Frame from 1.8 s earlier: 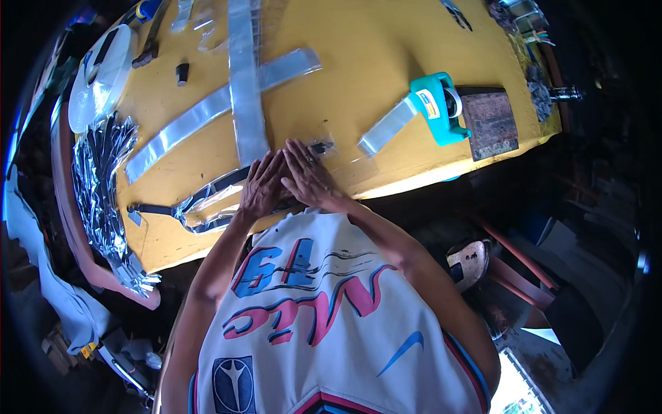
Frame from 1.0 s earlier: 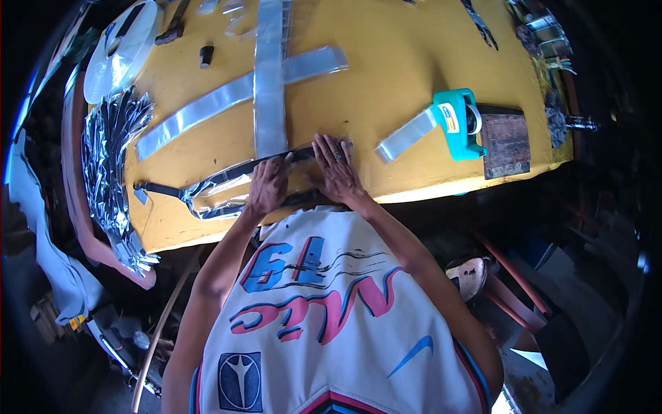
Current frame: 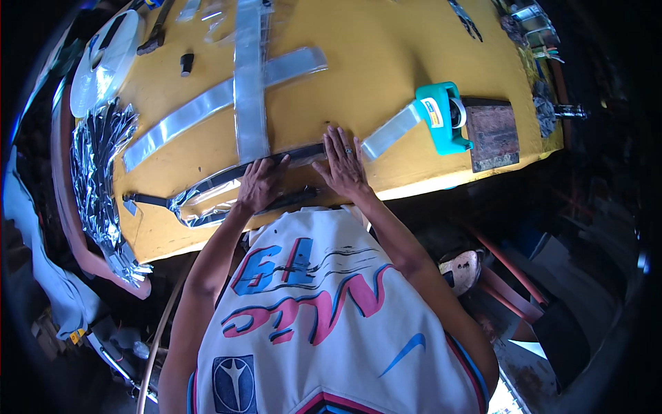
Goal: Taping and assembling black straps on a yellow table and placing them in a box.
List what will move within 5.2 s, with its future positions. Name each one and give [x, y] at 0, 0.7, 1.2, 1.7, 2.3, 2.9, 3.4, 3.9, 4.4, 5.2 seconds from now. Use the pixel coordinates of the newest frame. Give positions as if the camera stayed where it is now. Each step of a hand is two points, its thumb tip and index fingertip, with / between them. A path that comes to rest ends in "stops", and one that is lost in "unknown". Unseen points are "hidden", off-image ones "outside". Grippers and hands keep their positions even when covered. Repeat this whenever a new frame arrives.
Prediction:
black Y-shaped strap in clear plastic sleeves: [230, 176] [228, 176] [229, 177] [233, 173] [233, 173] [231, 175] [234, 174] [231, 171] [225, 176] [217, 179]
small piece of clear tape: hidden hidden hidden hidden [460, 127] [462, 144] [460, 145] [391, 140] [282, 133] [272, 136]
left hand: [279, 184]/[286, 157] [282, 185]/[286, 157] [283, 186]/[286, 158] [277, 180]/[284, 156] [275, 175]/[283, 157] [276, 179]/[282, 157] [276, 174]/[283, 155] [281, 177]/[288, 154] [277, 178]/[287, 156] [275, 138]/[260, 124]
right hand: [315, 165]/[328, 134] [298, 175]/[299, 144] [298, 174]/[300, 144] [468, 135]/[469, 133] [461, 133]/[460, 126] [462, 147]/[466, 140] [459, 146]/[468, 142] [395, 145]/[398, 134] [294, 123]/[287, 123] [295, 125]/[284, 124]

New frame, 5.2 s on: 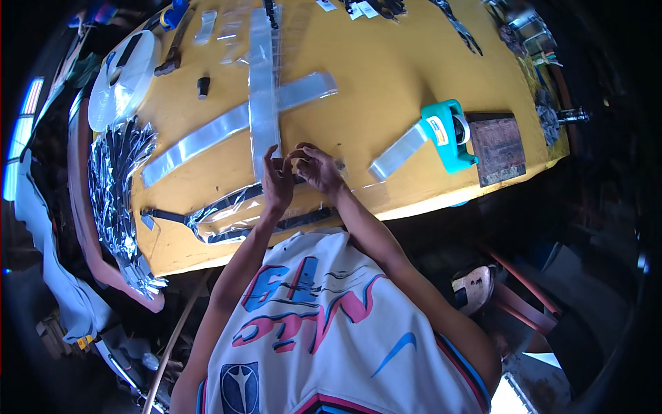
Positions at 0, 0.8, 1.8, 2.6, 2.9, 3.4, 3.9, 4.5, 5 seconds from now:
small piece of clear tape: [287, 157] [289, 161] [289, 174] [291, 170] [291, 171] [291, 170] [295, 174] [281, 178] [280, 178]
left hand: [289, 160]/[275, 146] [287, 176]/[276, 156] [291, 178]/[268, 156] [283, 179]/[269, 161] [286, 180]/[271, 160] [286, 180]/[272, 160] [299, 182]/[269, 160] stops
right hand: [308, 148]/[298, 146] [318, 137]/[299, 147] [318, 141]/[302, 157] [322, 139]/[303, 155] [323, 138]/[304, 155] [323, 138]/[302, 155] [323, 138]/[302, 154] [354, 130]/[347, 132] [307, 186]/[312, 155]

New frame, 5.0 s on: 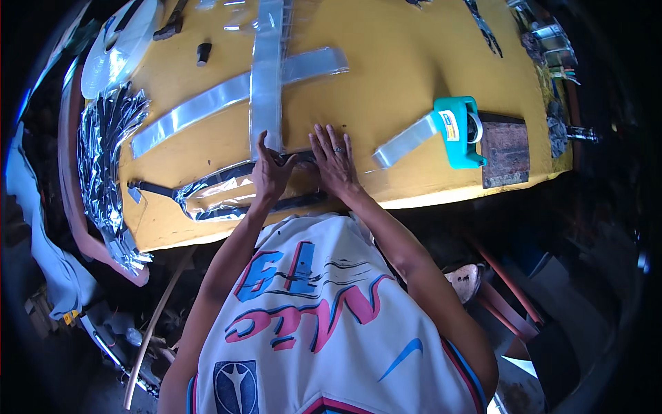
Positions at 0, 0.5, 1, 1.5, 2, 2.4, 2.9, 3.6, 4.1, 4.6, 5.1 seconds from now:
small piece of clear tape: [275, 155] [256, 156] [257, 159] [265, 159] [261, 160] [280, 157] [284, 156] hidden hidden hidden hidden
left hand: [296, 158]/[264, 133] [268, 153]/[247, 137] [266, 159]/[251, 141] [275, 162]/[260, 140] [270, 162]/[255, 143] [287, 161]/[279, 135] [291, 160]/[287, 129] [284, 160]/[262, 129] [300, 184]/[296, 158] [293, 183]/[284, 157] [308, 179]/[296, 148]

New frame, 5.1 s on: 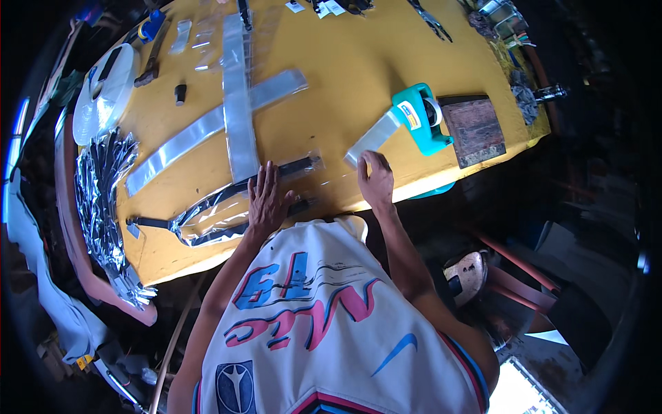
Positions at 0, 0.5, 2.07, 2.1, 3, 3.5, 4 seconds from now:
left hand: [290, 193]/[275, 166] [287, 209]/[277, 183] [271, 231]/[274, 208] [271, 232]/[274, 208] [277, 237]/[281, 211] [272, 229]/[279, 213] [270, 227]/[275, 215]
right hand: [360, 159]/[364, 152] [347, 188]/[366, 181] [299, 227]/[293, 208] [300, 228]/[293, 208] [294, 231]/[291, 209] [448, 149]/[454, 146] [439, 130]/[436, 127]

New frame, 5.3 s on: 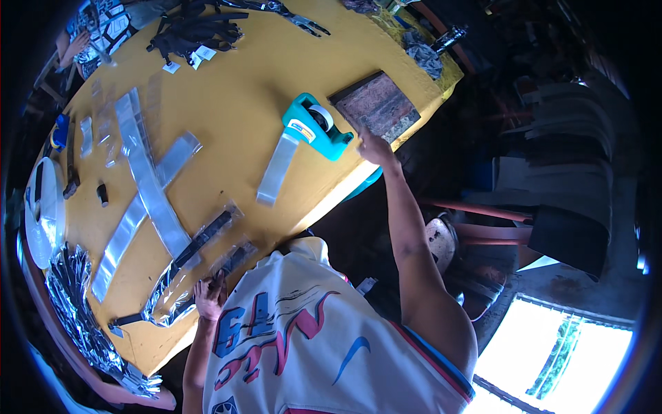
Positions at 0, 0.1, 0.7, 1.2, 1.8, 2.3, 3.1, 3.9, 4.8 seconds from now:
small piece of clear tape: [357, 139] [362, 156] [198, 251] [211, 251] [204, 252] [199, 270] [217, 274] [199, 286] [215, 275]
left hand: [222, 285]/[222, 274] [221, 288]/[221, 276] [226, 287]/[227, 272] [230, 290]/[227, 270] [212, 262]/[197, 252] [210, 274]/[189, 268] [223, 279]/[216, 268] [204, 284]/[187, 272] [219, 275]/[207, 257]
right hand: [359, 149]/[361, 133] [359, 159]/[362, 145] [198, 247]/[196, 246] [218, 235]/[211, 245] [215, 237]/[208, 244] [211, 238]/[206, 245] [238, 272]/[227, 251] unknown

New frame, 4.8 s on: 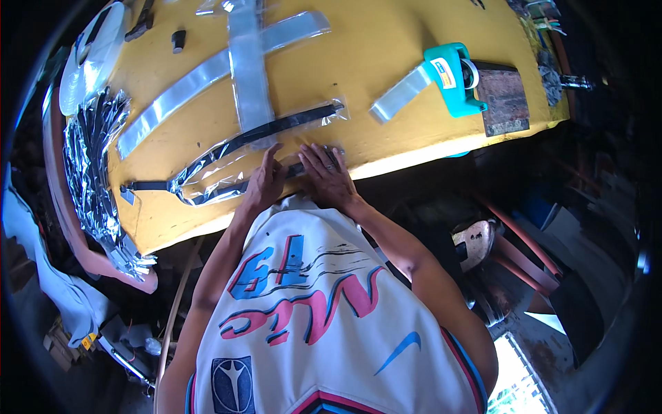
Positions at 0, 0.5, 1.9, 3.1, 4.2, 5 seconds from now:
black Y-shaped strap in clear plastic sleeves: [222, 150] [222, 149] [224, 150] [213, 144] [212, 135] [217, 130]
left hand: [283, 170]/[280, 145] [289, 172]/[287, 144] [283, 170]/[283, 149] [201, 166]/[183, 157] [214, 183]/[204, 169] [231, 179]/[217, 164]
right hand: [304, 186]/[303, 156] [304, 186]/[303, 155] [303, 184]/[304, 156] [318, 180]/[321, 150] [324, 174]/[332, 146] [338, 170]/[343, 152]

